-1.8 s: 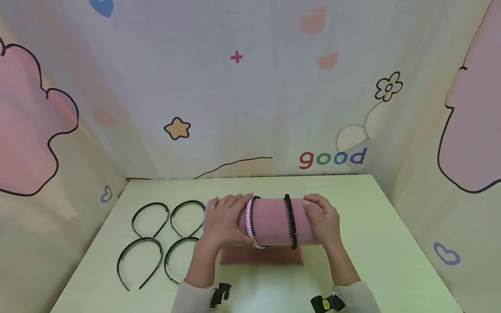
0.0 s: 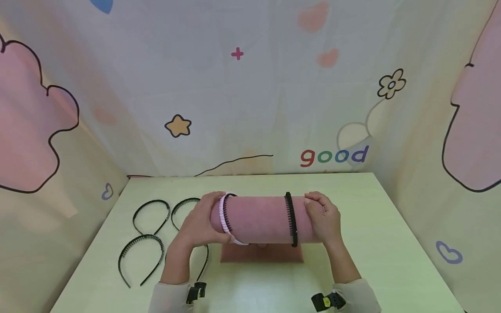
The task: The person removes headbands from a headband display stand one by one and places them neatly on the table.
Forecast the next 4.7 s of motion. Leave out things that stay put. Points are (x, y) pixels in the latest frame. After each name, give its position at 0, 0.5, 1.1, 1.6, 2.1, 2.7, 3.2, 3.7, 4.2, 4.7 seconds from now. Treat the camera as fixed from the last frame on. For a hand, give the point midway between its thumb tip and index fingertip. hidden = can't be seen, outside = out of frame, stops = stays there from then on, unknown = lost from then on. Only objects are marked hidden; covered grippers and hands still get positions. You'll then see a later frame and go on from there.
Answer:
light pink toothed headband: (225, 219) (214, 219) (213, 219) (212, 219) (212, 219) (208, 220) (199, 223) (188, 228) (181, 230) (169, 235)
left hand: (234, 211) (224, 211) (223, 213) (222, 209) (222, 212) (219, 213) (210, 217) (200, 224) (188, 224) (176, 227)

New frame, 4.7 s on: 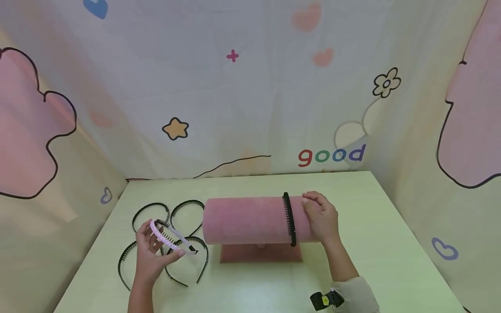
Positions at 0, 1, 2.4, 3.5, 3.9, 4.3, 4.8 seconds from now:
light pink toothed headband: (168, 237) (147, 247) (107, 249) (95, 259) (94, 262) (98, 262) (102, 260)
left hand: (176, 229) (159, 239) (120, 244) (106, 254) (106, 256) (109, 256) (110, 255)

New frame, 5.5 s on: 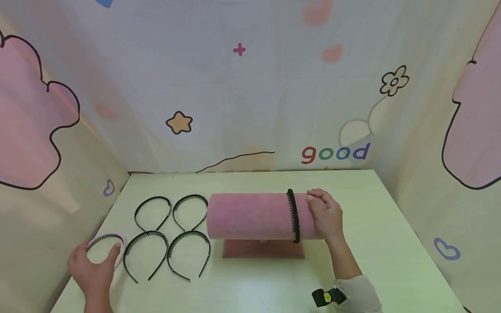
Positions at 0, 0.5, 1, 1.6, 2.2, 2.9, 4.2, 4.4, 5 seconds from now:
thick black toothed headband: (294, 216) (294, 216) (294, 216) (294, 216) (294, 216) (294, 216) (290, 215) (287, 215) (278, 216)
left hand: (117, 236) (139, 227) (168, 221) (213, 214) (253, 210) (292, 205) (293, 208) (291, 208) (282, 209)

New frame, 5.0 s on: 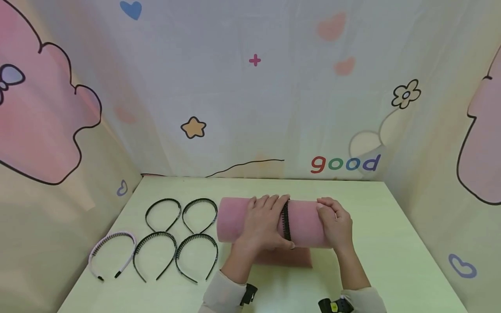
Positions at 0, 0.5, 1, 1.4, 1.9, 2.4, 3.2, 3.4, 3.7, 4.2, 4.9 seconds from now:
thick black toothed headband: (287, 222) (285, 223) (282, 221) (280, 221) (275, 221) (269, 220) (258, 220) (254, 220) (250, 219) (243, 219) (235, 219)
left hand: (291, 215) (291, 215) (289, 213) (285, 214) (281, 214) (275, 214) (265, 214) (262, 214) (258, 213) (253, 213) (244, 210)

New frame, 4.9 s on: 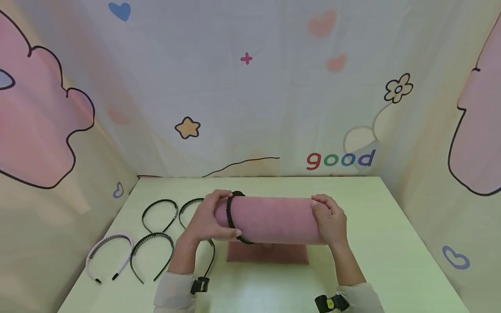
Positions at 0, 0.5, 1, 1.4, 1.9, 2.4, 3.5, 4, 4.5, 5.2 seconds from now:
thick black toothed headband: (231, 217) (227, 217) (229, 218) (225, 218) (222, 219) (202, 226) (184, 254) (162, 257) (135, 263) (116, 282)
left hand: (240, 209) (235, 209) (240, 211) (237, 210) (234, 212) (214, 220) (195, 241) (170, 243) (144, 253) (127, 271)

